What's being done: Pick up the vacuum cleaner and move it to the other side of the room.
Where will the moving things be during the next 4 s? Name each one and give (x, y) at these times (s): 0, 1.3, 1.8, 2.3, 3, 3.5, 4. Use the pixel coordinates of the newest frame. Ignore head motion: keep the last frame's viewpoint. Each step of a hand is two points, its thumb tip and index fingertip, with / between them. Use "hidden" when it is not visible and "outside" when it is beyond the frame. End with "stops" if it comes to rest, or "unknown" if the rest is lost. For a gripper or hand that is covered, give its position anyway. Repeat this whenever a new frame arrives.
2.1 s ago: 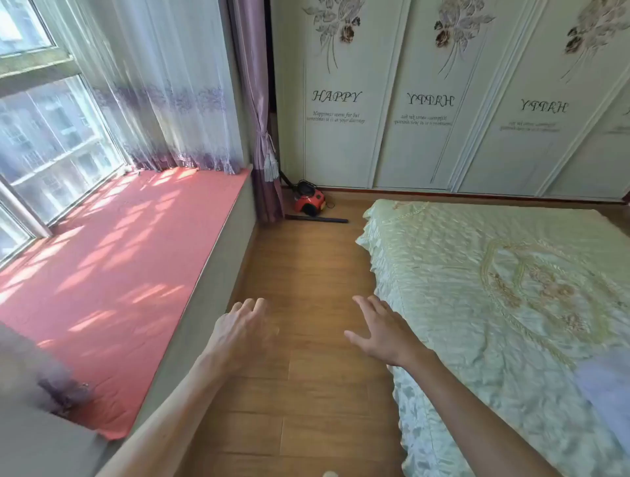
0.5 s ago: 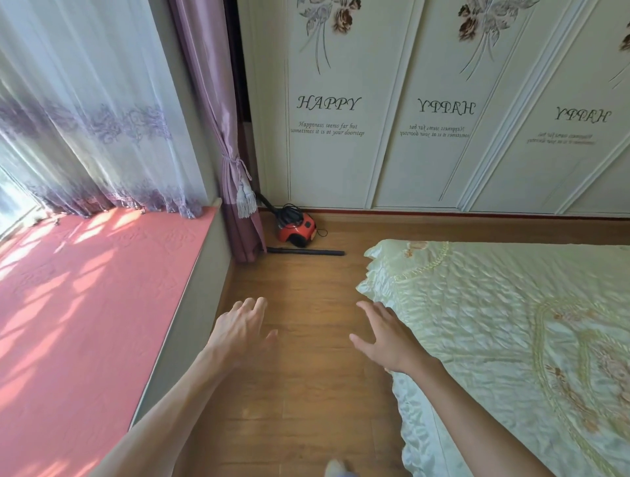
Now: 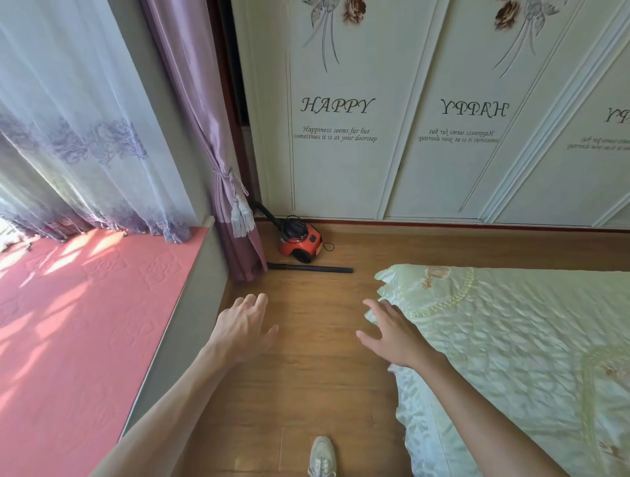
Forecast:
left hand: (279, 322)/(264, 303) (303, 193)/(295, 187) (301, 176)/(292, 172) (310, 165)/(299, 164) (295, 173)/(285, 175) (278, 186)/(267, 187) (289, 211)/(280, 215)
right hand: (357, 328)/(364, 299) (343, 192)/(347, 182) (337, 176)/(340, 167) (342, 164)/(340, 159) (316, 169)/(312, 166) (303, 172)/(300, 170) (299, 194)/(294, 192)

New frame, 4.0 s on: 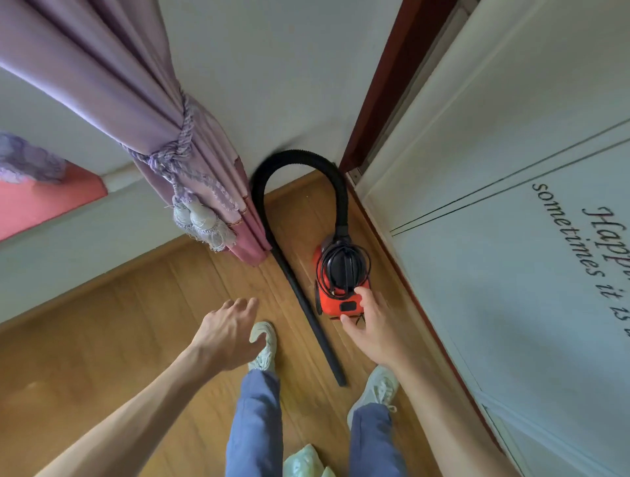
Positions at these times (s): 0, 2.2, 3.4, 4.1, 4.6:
red and black vacuum cleaner: (342, 279) (341, 276) (343, 290) (368, 365) outside
black power cord with plug: (344, 268) (351, 255) (356, 271) (382, 331) (351, 471)
left hand: (268, 330)/(255, 305) (310, 295)/(298, 295) (314, 313)/(305, 308) (308, 382)/(290, 374) outside
right hand: (341, 314)/(353, 287) (332, 273)/(357, 256) (343, 283)/(341, 283) (362, 342)/(373, 323) outside/(337, 475)

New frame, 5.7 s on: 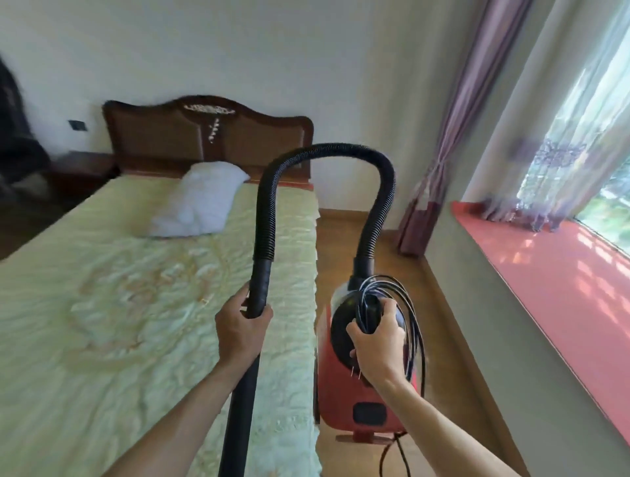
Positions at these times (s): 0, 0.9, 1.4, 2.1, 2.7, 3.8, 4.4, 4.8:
red and black vacuum cleaner: (362, 362) outside outside outside hidden outside outside outside
black power cord with plug: (387, 310) outside outside outside hidden outside outside outside
left hand: (270, 307)/(258, 278) outside unknown
right hand: (355, 324)/(369, 301) outside outside unknown

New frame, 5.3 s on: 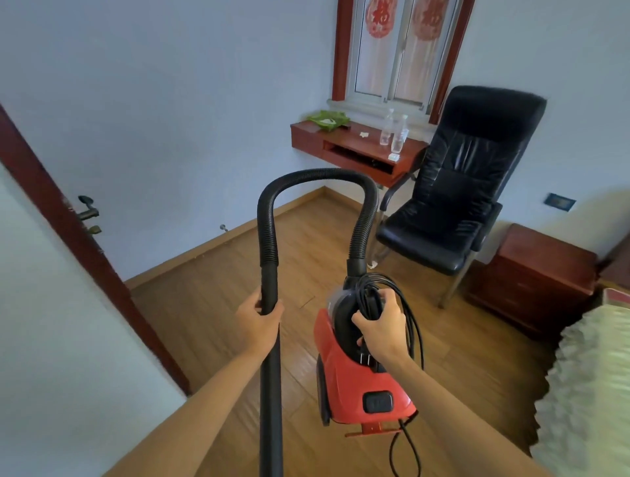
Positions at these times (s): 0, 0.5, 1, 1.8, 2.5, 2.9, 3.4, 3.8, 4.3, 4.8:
red and black vacuum cleaner: (360, 358) (373, 295) (355, 260) (336, 245) (334, 276) (332, 292) (335, 298) stops
black power cord with plug: (386, 303) (391, 244) (363, 217) (340, 214) (330, 250) (329, 268) stops
left hand: (282, 302)/(275, 288) (308, 250)/(303, 242) (305, 233)/(302, 232) (307, 236)/(303, 234) (310, 276)/(301, 280) (307, 296)/(297, 298) (307, 304)/(297, 306) (301, 312)/(293, 314) (304, 313)/(296, 319) (314, 302)/(317, 303)
right hand: (357, 315)/(370, 297) (369, 256)/(378, 242) (351, 228)/(354, 217) (334, 223)/(334, 216) (327, 260)/(325, 254) (327, 277)/(326, 271) (327, 279)/(327, 274) (325, 279)/(324, 273) (325, 279)/(325, 273) (326, 269)/(326, 269)

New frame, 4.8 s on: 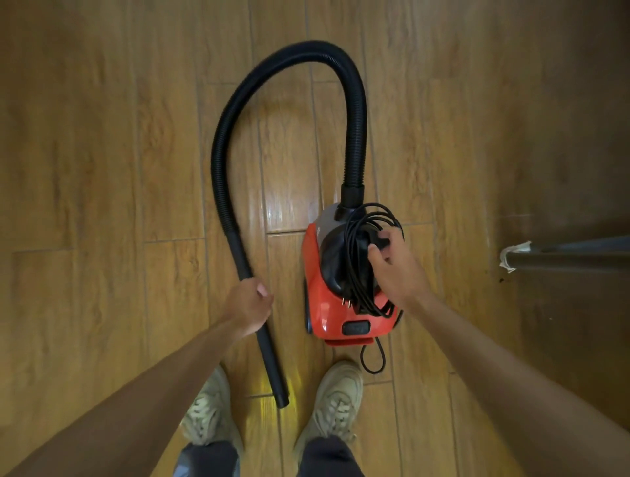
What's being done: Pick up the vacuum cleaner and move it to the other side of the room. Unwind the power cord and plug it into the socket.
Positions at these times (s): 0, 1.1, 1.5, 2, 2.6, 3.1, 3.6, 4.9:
black power cord with plug: (372, 256) (405, 242) (479, 203) outside hidden hidden hidden hidden
left hand: (267, 291)/(269, 299) (245, 312)/(244, 321) (373, 254)/(371, 272) outside unknown
right hand: (372, 242)/(375, 232) (399, 150)/(401, 150) (553, 131)/(545, 141) outside unknown

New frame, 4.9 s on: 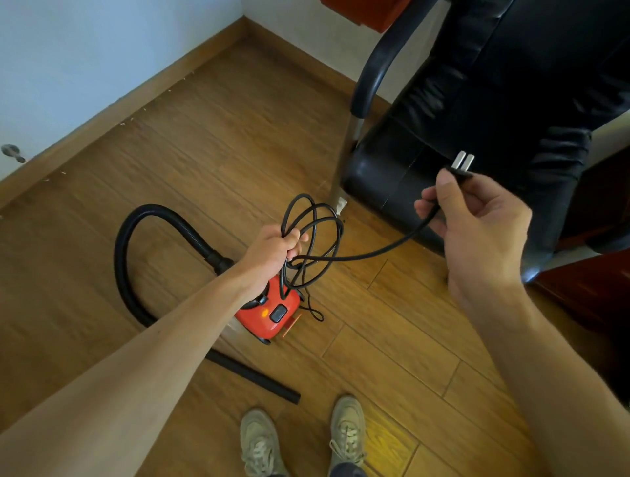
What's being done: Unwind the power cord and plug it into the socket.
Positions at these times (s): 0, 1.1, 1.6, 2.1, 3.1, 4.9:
black power cord with plug: (311, 246) (307, 251) (285, 255) (286, 258) (283, 255) hidden
left hand: (295, 229)/(308, 243) (299, 258)/(311, 256) (280, 261)/(289, 257) (279, 262)/(289, 260) (275, 248)/(279, 252) outside
right hand: (445, 176)/(437, 173) (318, 261)/(317, 256) (287, 265)/(293, 264) (282, 267)/(273, 261) (288, 297)/(289, 303) unknown

